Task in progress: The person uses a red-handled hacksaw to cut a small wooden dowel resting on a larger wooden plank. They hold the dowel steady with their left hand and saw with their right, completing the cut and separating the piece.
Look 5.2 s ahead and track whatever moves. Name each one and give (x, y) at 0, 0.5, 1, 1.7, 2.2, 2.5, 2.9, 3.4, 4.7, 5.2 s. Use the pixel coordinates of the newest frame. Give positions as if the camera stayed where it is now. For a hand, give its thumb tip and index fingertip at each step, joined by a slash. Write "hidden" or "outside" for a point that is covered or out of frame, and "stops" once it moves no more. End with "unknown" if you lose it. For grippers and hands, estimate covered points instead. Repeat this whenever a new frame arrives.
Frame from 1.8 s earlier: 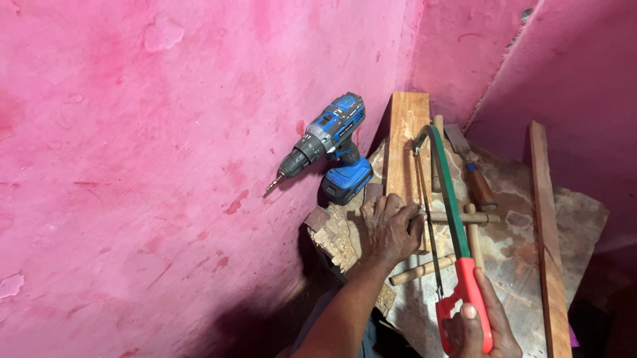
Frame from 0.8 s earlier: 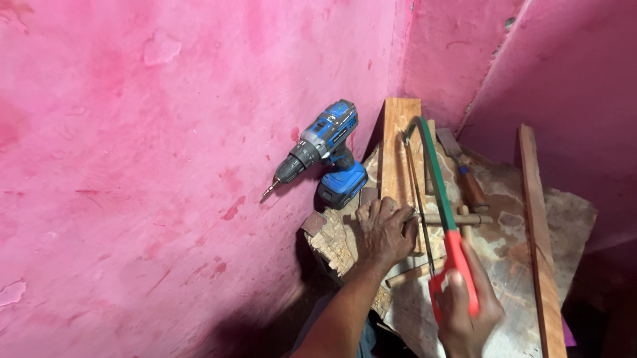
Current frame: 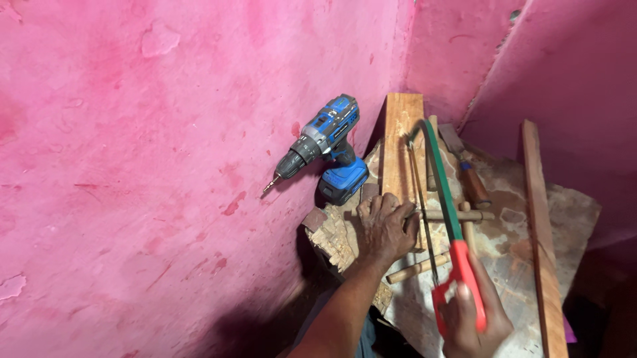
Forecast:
red-handled green hacksaw: (445, 221) (450, 239) (451, 237) (447, 230) (452, 243) (440, 197) (445, 217) (450, 235) (438, 198) (444, 223)
right hand: (463, 282)/(473, 253) (469, 303)/(479, 273) (468, 304)/(478, 275) (465, 296)/(475, 268) (469, 310)/(479, 280) (454, 248)/(467, 224) (463, 278)/(474, 251) (467, 301)/(479, 273) (456, 253)/(467, 228) (461, 283)/(473, 255)

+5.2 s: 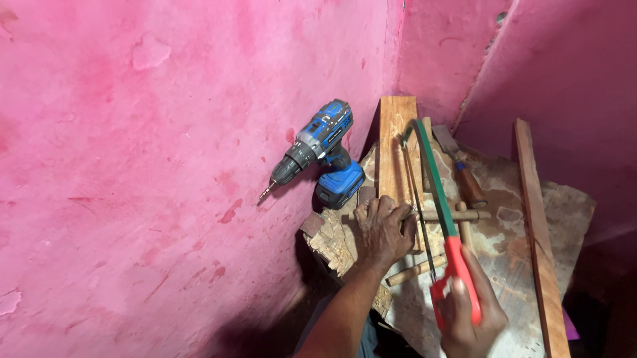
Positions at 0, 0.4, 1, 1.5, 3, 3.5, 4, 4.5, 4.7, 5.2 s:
red-handled green hacksaw: (440, 220) (447, 237) (446, 236) (445, 228) (436, 197) (433, 200) (438, 206) (492, 225) (513, 252) (518, 261)
long grey-brown wooden dowel: (414, 215) (416, 214) (417, 215) (416, 216) (414, 216) (412, 216) (413, 215) (412, 210) (415, 215) (428, 224)
left hand: (416, 217)/(410, 209) (416, 218)/(410, 213) (415, 218)/(410, 211) (416, 218)/(410, 211) (417, 218)/(411, 209) (415, 218)/(409, 211) (414, 217)/(409, 208) (418, 213)/(413, 206) (415, 216)/(410, 212) (435, 230)/(426, 215)
right hand: (459, 278)/(470, 250) (463, 302)/(474, 272) (462, 295)/(473, 266) (462, 287)/(472, 257) (453, 248)/(464, 222) (453, 254)/(463, 228) (458, 256)/(467, 233) (529, 286)/(532, 250) (583, 326)/(555, 277) (597, 330)/(561, 300)

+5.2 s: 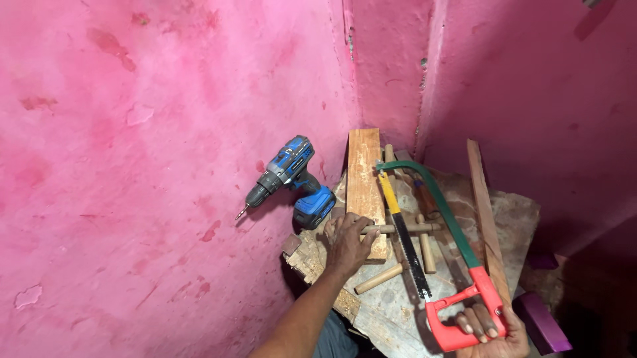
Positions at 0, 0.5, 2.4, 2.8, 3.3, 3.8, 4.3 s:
red-handled green hacksaw: (442, 254) (451, 252) hidden (379, 200) stops
long grey-brown wooden dowel: (373, 230) (368, 222) (341, 172) (308, 176) (316, 178) (320, 178) (322, 181)
grey-brown sandpaper piece: (337, 214) (337, 214) (337, 214) (337, 214) (337, 214) (350, 203) (363, 192)
left hand: (378, 234)/(372, 223) (366, 227)/(360, 224) (335, 174)/(346, 173) (302, 171)/(317, 169) (310, 173)/(324, 173) (313, 177)/(326, 170) (315, 177)/(328, 169)

